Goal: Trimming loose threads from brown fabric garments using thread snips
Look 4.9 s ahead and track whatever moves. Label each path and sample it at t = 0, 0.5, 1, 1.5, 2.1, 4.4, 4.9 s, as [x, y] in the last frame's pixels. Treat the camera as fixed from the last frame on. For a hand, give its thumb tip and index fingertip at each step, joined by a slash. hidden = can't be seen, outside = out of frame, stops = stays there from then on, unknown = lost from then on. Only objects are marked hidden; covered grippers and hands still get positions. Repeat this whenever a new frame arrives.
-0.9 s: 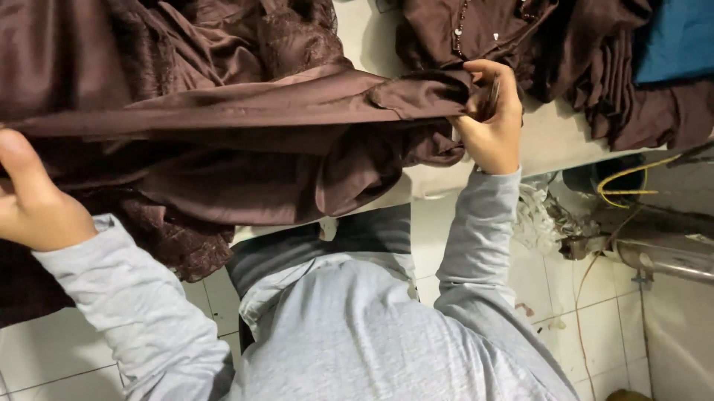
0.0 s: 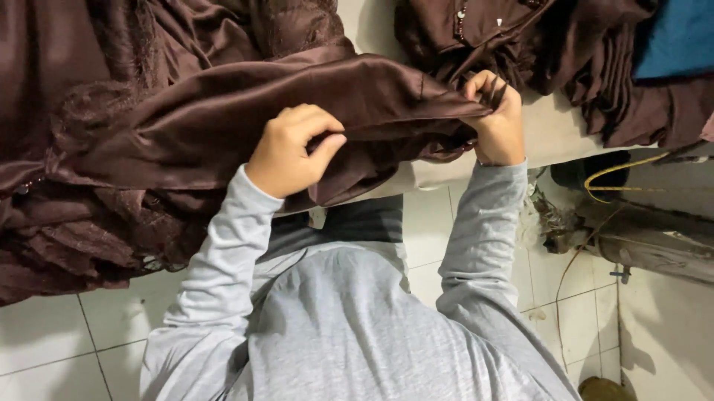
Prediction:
brown satin garment: [245, 117] [225, 125] [221, 135] [224, 134] [226, 135] [197, 128] [208, 137]
thread snips: [493, 95] [474, 127] [408, 136] [386, 175] [385, 180] hidden [513, 116]
left hand: [341, 136]/[338, 135] [341, 144]/[347, 135] [330, 153]/[335, 149] [346, 150]/[339, 150] [346, 182]/[357, 126] unknown
right hand: [450, 108]/[471, 99] [451, 142]/[480, 79] [391, 133]/[377, 111] [367, 180]/[373, 162] [361, 185]/[370, 169] [422, 113]/[427, 110] [486, 131]/[490, 119]

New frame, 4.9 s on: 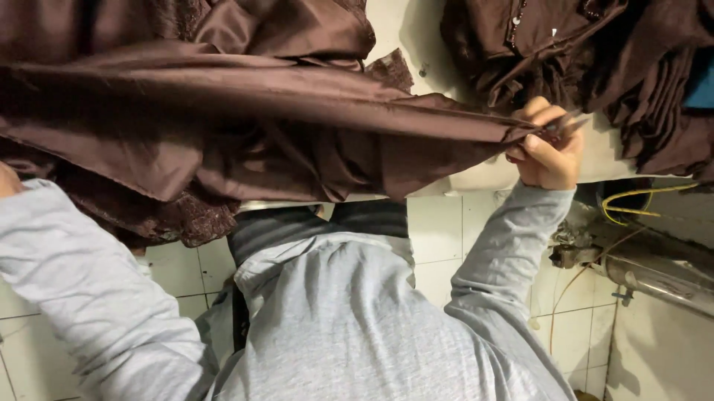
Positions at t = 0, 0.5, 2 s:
brown satin garment: [240, 111] [227, 119] [161, 101]
thread snips: [559, 127] [565, 114] [314, 158]
right hand: [528, 140]/[533, 127] [532, 119]/[540, 113] [293, 161]/[310, 141]

